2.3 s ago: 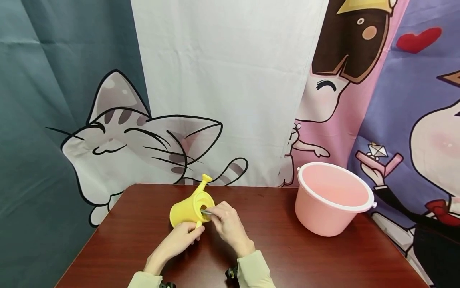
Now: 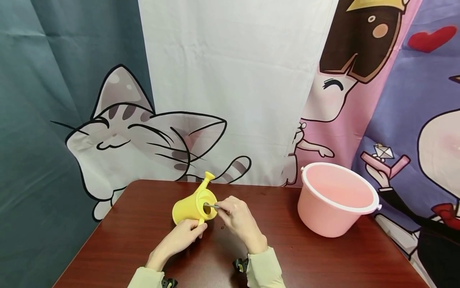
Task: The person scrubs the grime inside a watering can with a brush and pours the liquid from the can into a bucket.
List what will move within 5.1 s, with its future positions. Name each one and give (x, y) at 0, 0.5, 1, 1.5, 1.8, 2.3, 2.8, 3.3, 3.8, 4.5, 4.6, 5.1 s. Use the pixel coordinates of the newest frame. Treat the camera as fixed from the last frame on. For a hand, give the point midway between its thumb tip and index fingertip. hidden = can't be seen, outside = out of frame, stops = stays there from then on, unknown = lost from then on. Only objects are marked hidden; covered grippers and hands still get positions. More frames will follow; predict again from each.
gray-green scrub brush: (209, 205) (207, 207) (208, 207) (213, 206) (214, 206) (217, 207) (218, 207) (223, 204) (228, 204) (248, 193) (253, 192) (263, 194)
right hand: (214, 209) (211, 210) (210, 211) (216, 209) (217, 209) (217, 211) (220, 210) (229, 207) (236, 207) (259, 198) (262, 197) (268, 198)

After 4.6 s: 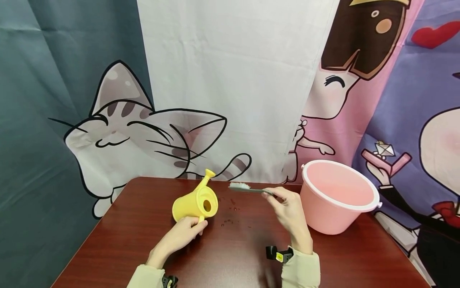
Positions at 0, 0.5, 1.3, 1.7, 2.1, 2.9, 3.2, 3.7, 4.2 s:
gray-green scrub brush: (254, 190) (264, 193) (250, 199) (247, 202) (246, 204) stops
left hand: (202, 230) (202, 230) (202, 229) (202, 230) (202, 230) (202, 229) (200, 227) (196, 225) (192, 223)
right hand: (263, 195) (268, 196) (253, 206) (251, 216) (249, 220) (250, 223) (251, 223) (266, 210) (310, 193)

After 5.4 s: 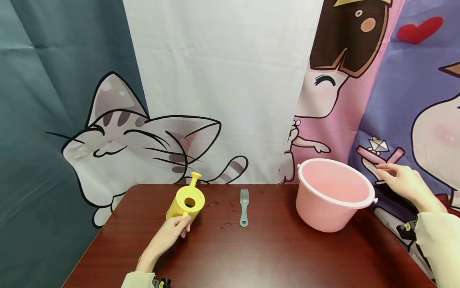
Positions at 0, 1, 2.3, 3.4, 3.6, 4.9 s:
yellow watering can: (186, 203) (186, 204) (200, 189) (265, 151) (273, 150) (313, 149)
left hand: (187, 225) (186, 224) (202, 208) (269, 170) (276, 168) (311, 173)
right hand: (378, 169) (374, 188) (364, 181) stops

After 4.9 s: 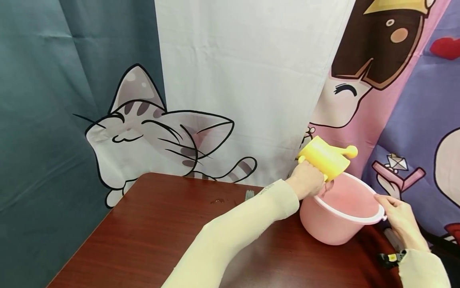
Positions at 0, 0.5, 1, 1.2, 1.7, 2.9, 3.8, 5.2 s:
yellow watering can: (324, 158) (329, 158) (335, 159) (335, 159) (336, 162) (354, 156) (355, 166) (348, 166)
left hand: (319, 183) (323, 184) (324, 182) (322, 180) (321, 183) (330, 171) (331, 177) (325, 179)

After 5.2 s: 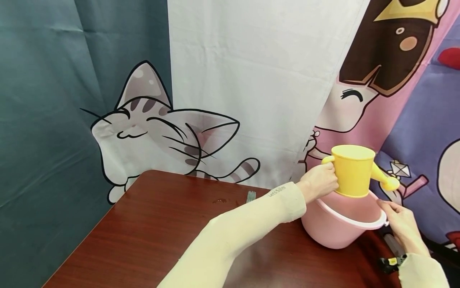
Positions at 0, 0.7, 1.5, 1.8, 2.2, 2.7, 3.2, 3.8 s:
yellow watering can: (353, 170) (315, 162) (263, 169) (237, 177) (206, 179) (186, 187) (177, 193) hidden
left hand: (329, 183) (311, 188) (266, 188) (238, 194) (207, 195) (186, 199) (174, 204) unknown

